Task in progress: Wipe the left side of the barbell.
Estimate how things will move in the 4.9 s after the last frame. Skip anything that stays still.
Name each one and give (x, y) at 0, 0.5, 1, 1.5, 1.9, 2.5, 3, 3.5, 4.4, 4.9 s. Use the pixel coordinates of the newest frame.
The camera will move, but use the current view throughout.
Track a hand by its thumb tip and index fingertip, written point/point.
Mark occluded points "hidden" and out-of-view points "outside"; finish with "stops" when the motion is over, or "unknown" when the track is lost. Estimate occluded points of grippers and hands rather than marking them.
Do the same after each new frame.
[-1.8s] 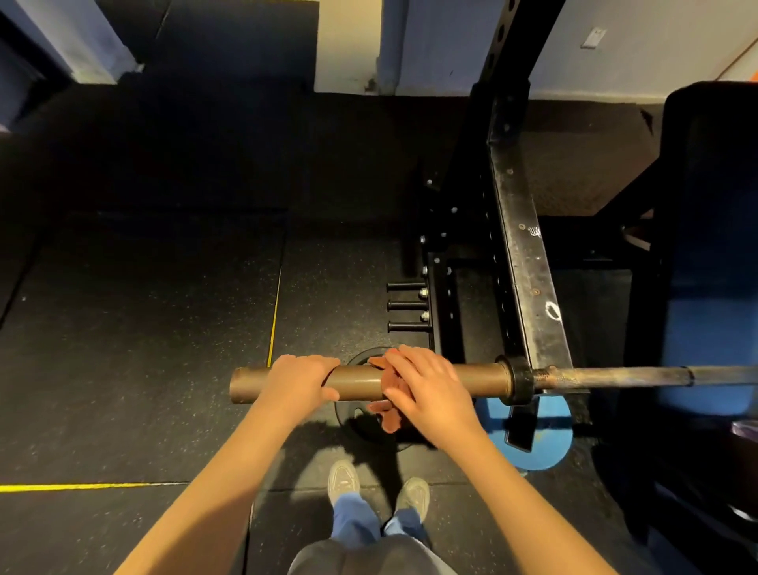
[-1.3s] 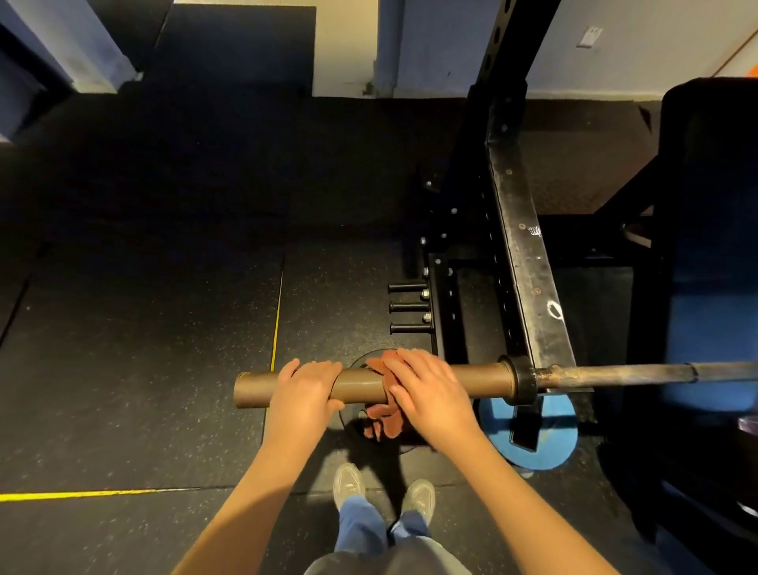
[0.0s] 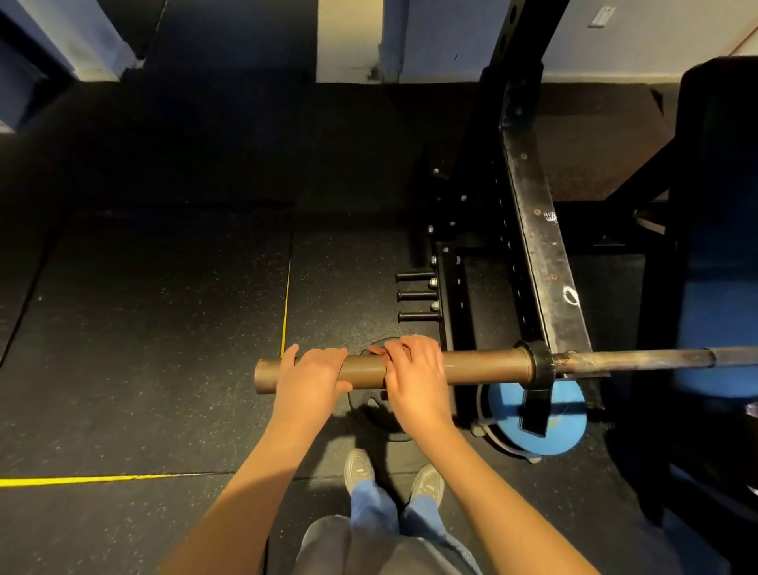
reddish-orange cleaning cloth: (386, 356) (380, 377) (384, 377) (380, 382) (366, 380) (404, 390) (395, 383) (391, 377) (385, 370) (375, 357)
left hand: (348, 377)/(346, 342) (348, 391)/(346, 353) (339, 413)/(341, 370) (347, 380)/(344, 345) (346, 386)/(341, 350) (342, 413)/(337, 368) (332, 401)/(332, 361) (333, 409)/(326, 363) (330, 392)/(321, 359) (322, 378)/(316, 343)
right hand: (393, 360)/(392, 355) (386, 368)/(378, 353) (392, 381)/(384, 353) (390, 369)/(381, 349) (373, 368)/(365, 351) (417, 366)/(405, 349) (407, 377)/(396, 352) (403, 363)/(397, 348) (395, 362)/(391, 350) (379, 352)/(378, 350)

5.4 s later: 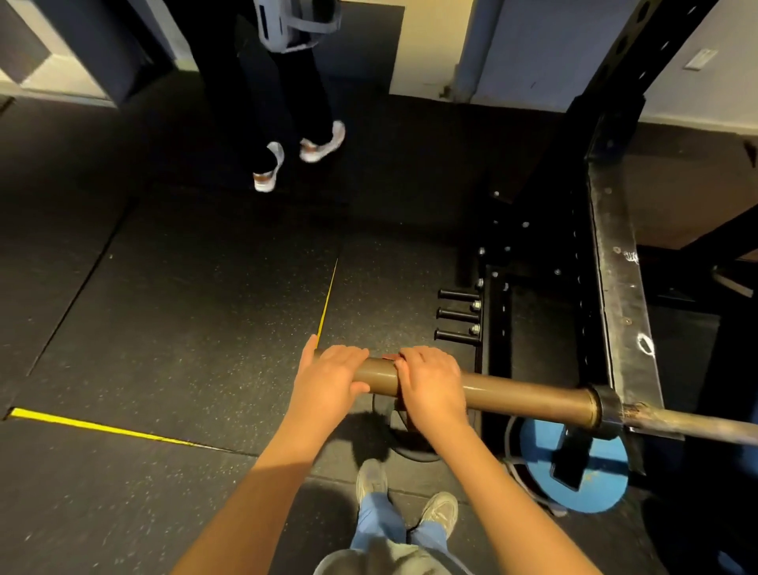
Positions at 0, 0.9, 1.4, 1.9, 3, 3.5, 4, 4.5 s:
reddish-orange cleaning cloth: (394, 359) (382, 380) (344, 342) (382, 343) (389, 380) (410, 388) (398, 385) (418, 380)
left hand: (370, 376)/(372, 340) (380, 367)/(384, 355) (387, 368)/(381, 353) (410, 389)/(408, 356) (382, 381)/(386, 349) (406, 380)/(411, 352) (386, 382)/(400, 349) (411, 401)/(420, 349)
right hand: (397, 361)/(401, 354) (468, 381)/(459, 360) (446, 395)/(449, 369) (451, 427)/(454, 380) (439, 405)/(458, 363) (442, 417)/(457, 361) (481, 420)/(482, 367) (498, 430)/(494, 374)

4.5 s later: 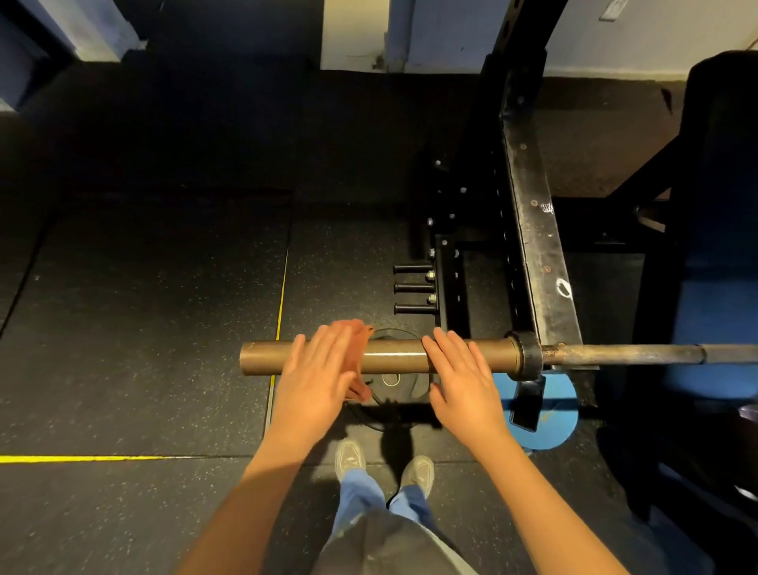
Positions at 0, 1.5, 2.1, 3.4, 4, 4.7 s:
reddish-orange cleaning cloth: (354, 356) (436, 335) (493, 357) (479, 360) (380, 332) (387, 355)
left hand: (349, 377)/(352, 325) (432, 375)/(437, 337) (475, 381)/(486, 336) (475, 366)/(468, 339) (431, 359)/(417, 343) (379, 362)/(375, 333)
right hand: (437, 390)/(427, 338) (511, 378)/(510, 310) (519, 404)/(510, 343) (514, 361)/(513, 314) (487, 382)/(483, 347) (447, 390)/(444, 345)

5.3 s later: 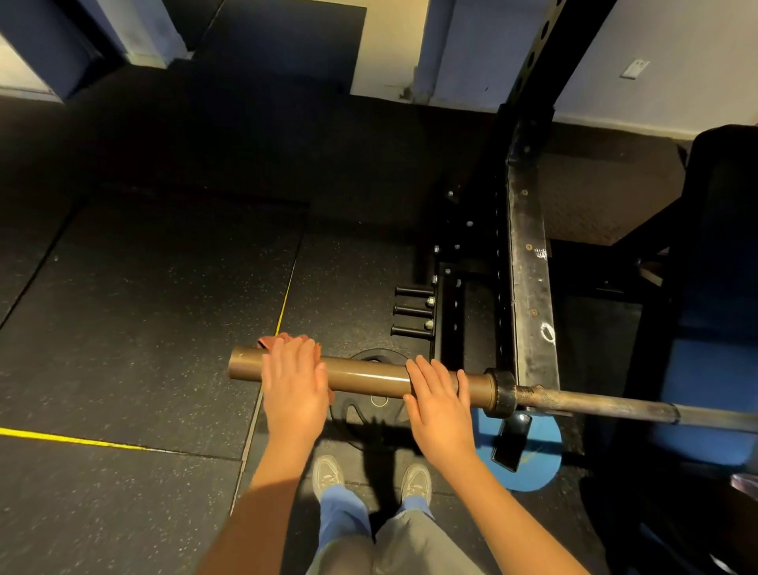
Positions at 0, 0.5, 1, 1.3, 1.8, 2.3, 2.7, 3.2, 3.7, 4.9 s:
reddish-orange cleaning cloth: (280, 344) (298, 354) (325, 368) (324, 348) (376, 353) (380, 359) (379, 359) (400, 370) (443, 378) (419, 382)
left hand: (318, 364)/(313, 351) (297, 366)/(296, 351) (319, 372)/(323, 351) (346, 372)/(339, 359) (384, 392)/(382, 355) (375, 338)/(362, 329) (397, 384)/(391, 370) (397, 370)/(396, 358) (440, 385)/(440, 382) (416, 395)/(411, 370)
right hand: (409, 393)/(412, 365) (408, 390)/(411, 368) (409, 392)/(411, 368) (406, 396)/(410, 368) (406, 408)/(409, 366) (424, 399)/(416, 356) (423, 400)/(416, 357) (474, 384)/(479, 360) (495, 415)/(496, 361) (468, 421)/(470, 375)

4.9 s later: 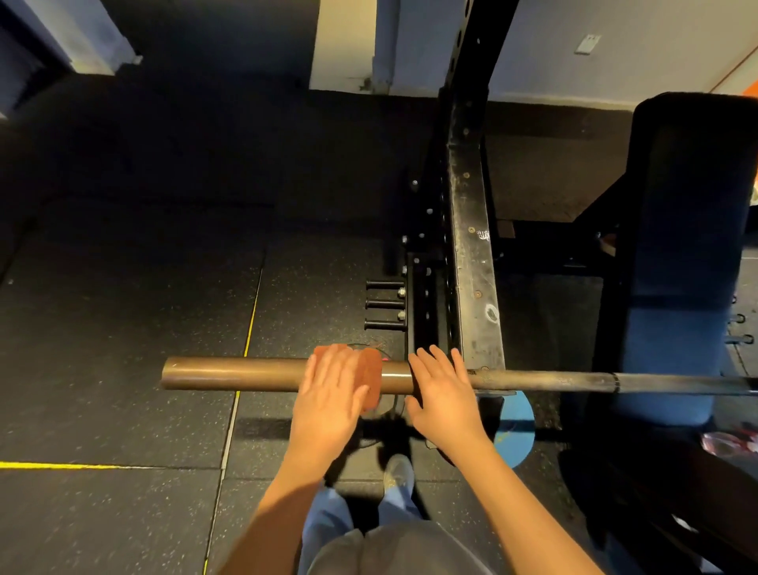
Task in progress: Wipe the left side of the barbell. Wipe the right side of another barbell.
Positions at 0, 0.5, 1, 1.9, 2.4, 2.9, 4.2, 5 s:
reddish-orange cleaning cloth: (362, 375) (295, 368) (271, 363) (245, 358) (336, 367) (397, 378) (383, 371) (32, 205)
left hand: (358, 388)/(354, 363) (294, 378)/(288, 363) (270, 360)/(269, 371) (256, 360)/(254, 374) (343, 386)/(336, 358) (395, 374)/(388, 338) (336, 380)/(335, 360) outside/(4, 145)
right hand: (414, 409)/(414, 363) (403, 408)/(403, 362) (380, 401)/(394, 360) (371, 401)/(377, 361) (416, 396)/(421, 357) (424, 388)/(421, 349) (388, 386)/(385, 362) (32, 222)/(42, 167)

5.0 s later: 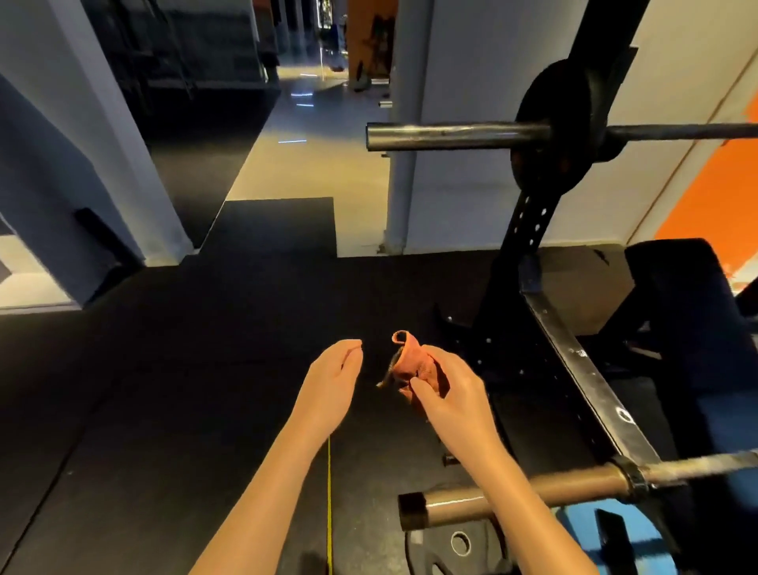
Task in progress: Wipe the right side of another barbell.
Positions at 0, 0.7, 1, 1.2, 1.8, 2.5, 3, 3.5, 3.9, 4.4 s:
reddish-orange cleaning cloth: (411, 368) (388, 174) (422, 120) (410, 130) (447, 124) (486, 124) (489, 122) (490, 129) (494, 126) (508, 128)
left hand: (356, 348)/(359, 333) (351, 161)/(355, 142) (372, 133)/(378, 107) (383, 138)/(391, 116) (389, 139)/(391, 125) (430, 135)/(423, 127) (427, 145)/(427, 128) (447, 136)/(449, 124) (447, 134)/(448, 122) (444, 143)/(447, 123)
right hand: (413, 378)/(418, 343) (392, 173)/(405, 148) (424, 119)/(445, 95) (403, 136)/(418, 124) (444, 121)/(452, 117) (487, 122)/(496, 120) (483, 126)/(495, 118) (490, 135)/(498, 120) (499, 127)/(500, 118) (515, 118)/(514, 117)

